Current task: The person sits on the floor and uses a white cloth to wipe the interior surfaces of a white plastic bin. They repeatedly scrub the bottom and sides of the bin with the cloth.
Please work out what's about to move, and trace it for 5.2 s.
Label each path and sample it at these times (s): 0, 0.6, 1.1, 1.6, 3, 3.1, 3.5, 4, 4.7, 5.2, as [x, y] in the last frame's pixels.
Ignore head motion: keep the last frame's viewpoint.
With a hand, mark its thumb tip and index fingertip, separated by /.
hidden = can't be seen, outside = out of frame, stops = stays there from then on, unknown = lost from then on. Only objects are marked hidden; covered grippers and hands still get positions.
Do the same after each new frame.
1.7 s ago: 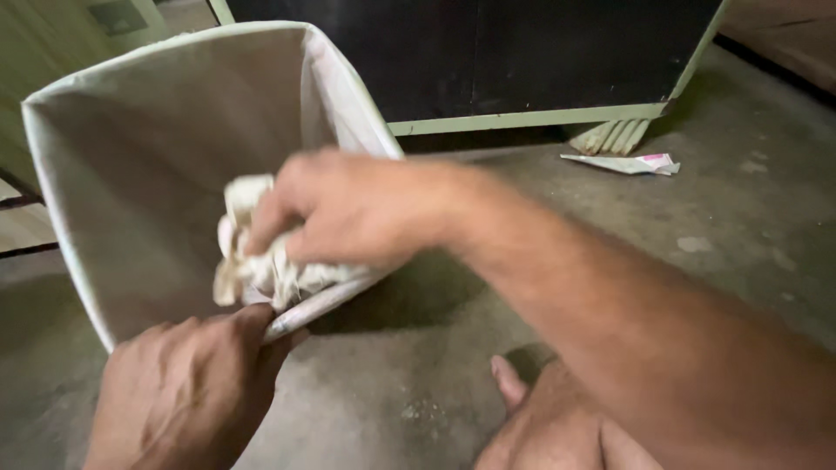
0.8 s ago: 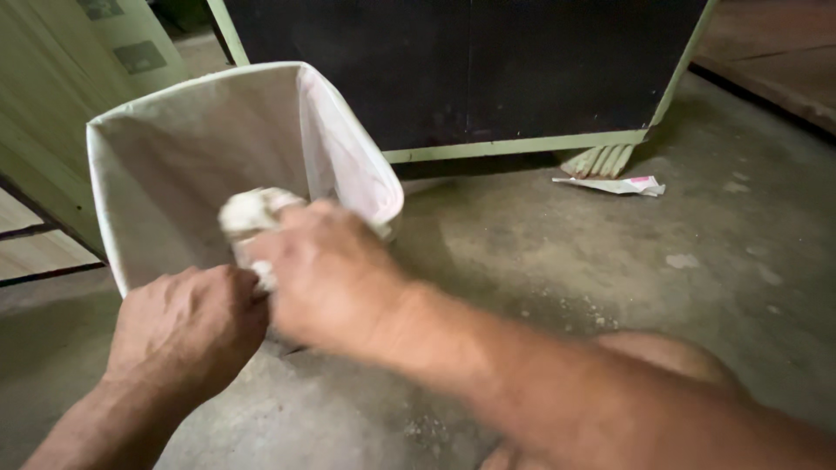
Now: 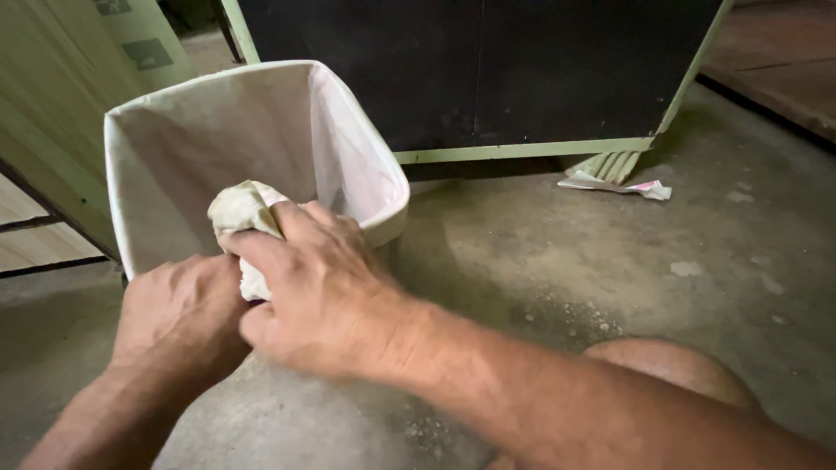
white plastic bin with liner: [255, 196] [259, 217] [251, 199] [254, 212] [234, 245] [219, 236] [197, 248] [205, 262] [200, 266] [203, 259]
crumpled white cloth: [252, 235] [303, 239] [222, 282] [194, 294] [210, 318] [204, 332] [209, 315] [182, 351] [176, 322] [212, 333]
left hand: [249, 299]/[234, 300] [204, 256]/[181, 190] [169, 259]/[148, 214] [148, 280]/[111, 229] [197, 360]/[230, 339] [196, 356]/[236, 331] [211, 366]/[240, 349] [217, 379]/[242, 362] [229, 386]/[253, 371] [217, 386]/[235, 361]
right hand: [265, 306]/[241, 236] [334, 265]/[297, 243] [222, 320]/[197, 294] [188, 310]/[184, 266] [225, 358]/[206, 322] [207, 392]/[191, 345] [217, 352]/[199, 332] [189, 375]/[176, 363] [200, 318]/[165, 321] [222, 337]/[202, 336]

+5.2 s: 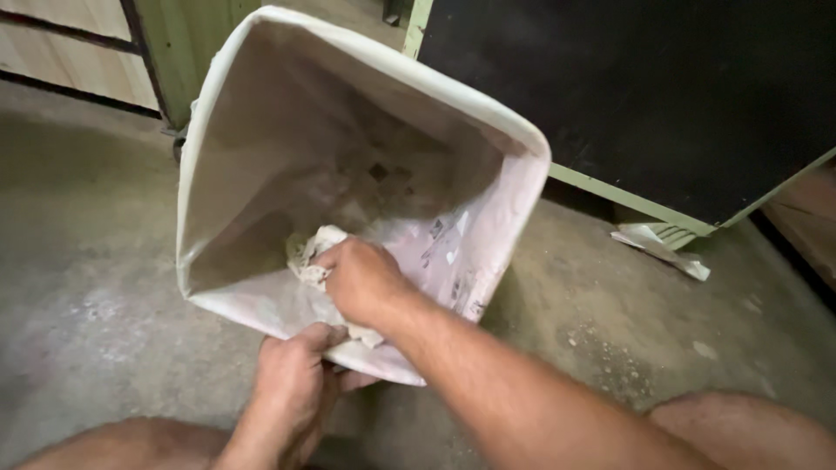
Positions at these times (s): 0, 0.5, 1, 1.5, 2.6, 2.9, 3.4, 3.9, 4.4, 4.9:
white plastic bin with liner: [359, 196] [349, 202] [356, 197] [364, 197] [349, 204] [343, 211] [354, 211] [376, 227] [364, 219] [362, 204]
crumpled white cloth: [324, 268] [315, 250] [305, 251] [340, 257] [320, 259] [340, 243] [327, 264] [361, 248] [368, 230] [355, 241]
left hand: [334, 325]/[342, 304] [337, 321]/[354, 307] [338, 318]/[345, 299] [338, 322]/[357, 314] [336, 328]/[348, 315] [343, 333]/[355, 322] [309, 320]/[315, 302] [321, 323]/[319, 305] [321, 321]/[309, 298] [318, 317]/[313, 293]
right hand: [336, 277]/[309, 267] [325, 251]/[306, 245] [320, 258]/[296, 248] [351, 314]/[342, 290] [338, 286]/[310, 264] [342, 271]/[339, 266] [359, 299]/[321, 275] [376, 285]/[370, 284] [361, 258]/[357, 252] [349, 272]/[348, 267]

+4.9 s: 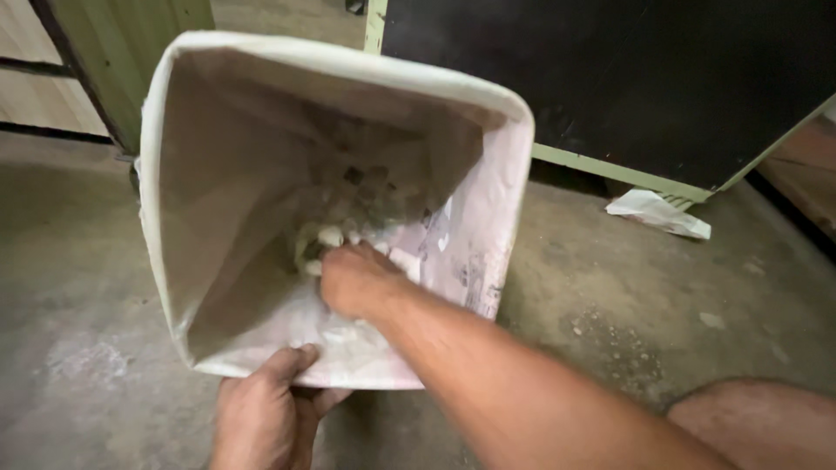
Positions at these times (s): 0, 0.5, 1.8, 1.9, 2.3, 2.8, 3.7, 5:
white plastic bin with liner: [337, 213] [347, 226] [354, 222] [352, 202] [354, 210] [348, 217] [390, 227] [386, 235]
crumpled white cloth: [337, 251] [341, 242] [354, 237] [339, 238] [288, 282] [326, 255] [337, 279] [339, 276]
left hand: [303, 349]/[295, 319] [309, 361]/[289, 326] [318, 353]/[301, 321] [319, 342]/[317, 312] [307, 338]/[312, 313] [311, 344]/[313, 325] [319, 343]/[319, 324] [321, 348]/[318, 325]
right hand: [335, 286]/[333, 280] [326, 240]/[326, 233] [347, 250]/[334, 235] [336, 236]/[321, 212] [298, 310]/[276, 289] [326, 245]/[304, 227] [329, 328]/[328, 305] [357, 307]/[335, 283]

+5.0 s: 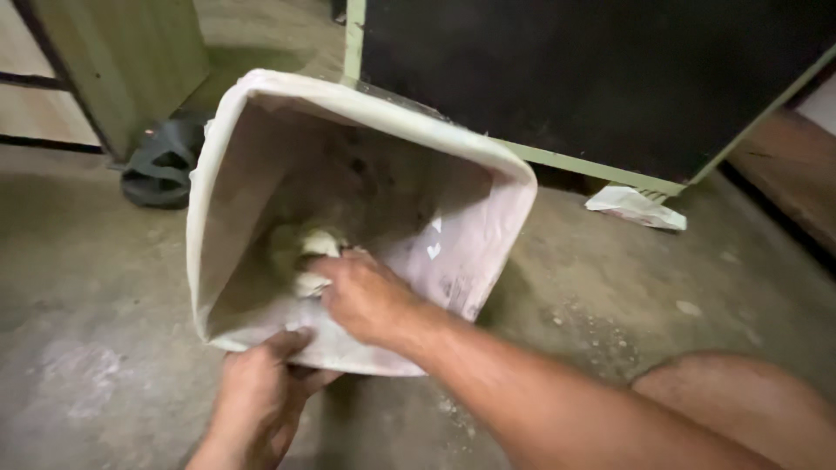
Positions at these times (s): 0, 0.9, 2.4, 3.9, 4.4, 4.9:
white plastic bin with liner: [355, 222] [330, 218] [336, 224] [334, 184] [303, 184] [295, 199]
crumpled white cloth: [311, 261] [304, 264] [340, 287] [280, 291] [285, 311] [285, 279]
left hand: [295, 328]/[293, 309] [291, 332]/[291, 313] [248, 321]/[266, 320] [285, 336]/[304, 322] [257, 329]/[287, 314] [225, 333]/[240, 332]
right hand: [328, 289]/[308, 268] [335, 296]/[304, 283] [389, 373]/[333, 307] [283, 303]/[246, 274] [289, 300]/[249, 293] [288, 231]/[286, 205]

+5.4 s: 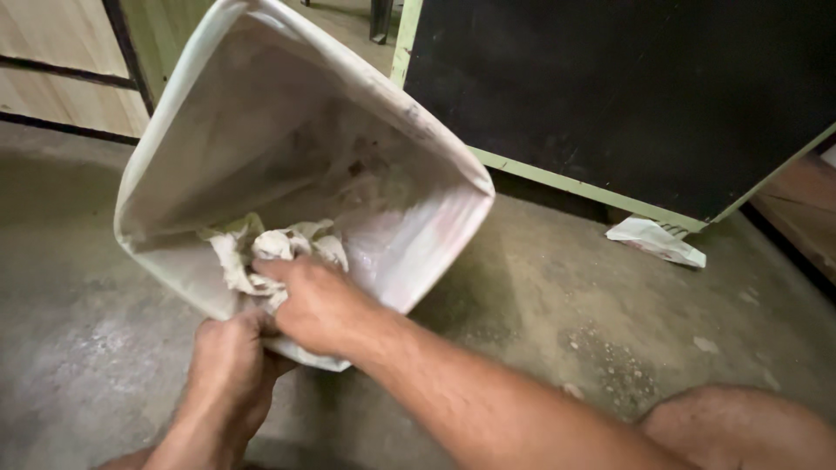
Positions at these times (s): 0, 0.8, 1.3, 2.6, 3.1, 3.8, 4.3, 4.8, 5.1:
white plastic bin with liner: [303, 183] [339, 192] [323, 174] [354, 198] [342, 196] [338, 184] [334, 179] [337, 189] [323, 177]
crumpled white cloth: [274, 257] [315, 252] [310, 263] [337, 244] [272, 242] [264, 216] [274, 225] [263, 236] [286, 251]
left hand: [278, 321]/[293, 314] [294, 326]/[303, 320] [296, 322]/[308, 314] [304, 328]/[310, 319] [300, 327]/[310, 319] [301, 322]/[315, 316] [302, 331]/[317, 337] [297, 314]/[314, 316] [304, 325]/[317, 313]
right hand: [284, 309]/[269, 264] [318, 287]/[306, 270] [327, 308]/[319, 290] [334, 276]/[334, 267] [282, 255]/[271, 238] [276, 233]/[267, 221] [279, 259]/[282, 260] [263, 258]/[268, 251] [293, 273]/[273, 258]

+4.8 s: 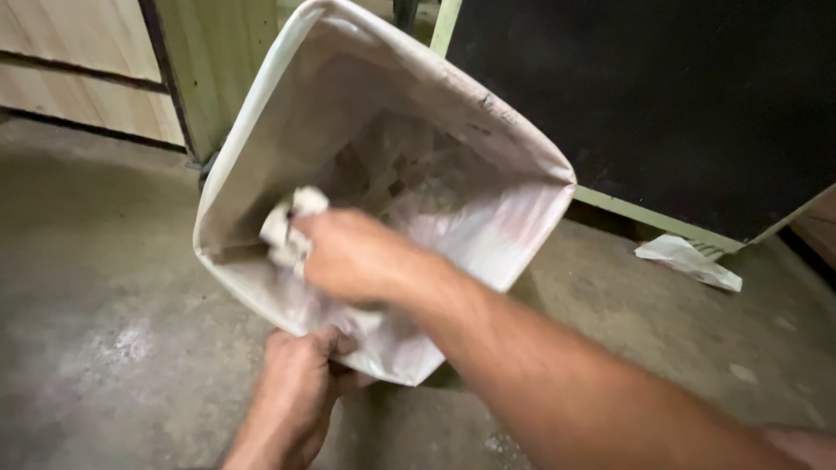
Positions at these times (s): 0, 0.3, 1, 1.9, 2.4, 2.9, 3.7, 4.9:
white plastic bin with liner: [379, 193] [365, 181] [369, 179] [365, 185] [382, 191] [336, 180] [338, 184] [352, 181]
crumpled white cloth: [300, 238] [321, 253] [344, 285] [369, 289] [382, 254] [313, 276] [300, 275] [310, 250]
left hand: [334, 319]/[349, 321] [341, 330]/[352, 318] [341, 324]/[354, 314] [344, 330]/[357, 322] [346, 326]/[356, 322] [334, 317]/[348, 300] [289, 295]/[313, 291] [316, 306]/[336, 312]
right hand: [301, 260]/[304, 252] [328, 276]/[307, 259] [346, 333]/[336, 305] [369, 334]/[376, 328] [363, 266]/[365, 263] [320, 293]/[283, 276] [304, 296]/[280, 279] [320, 270]/[309, 263]

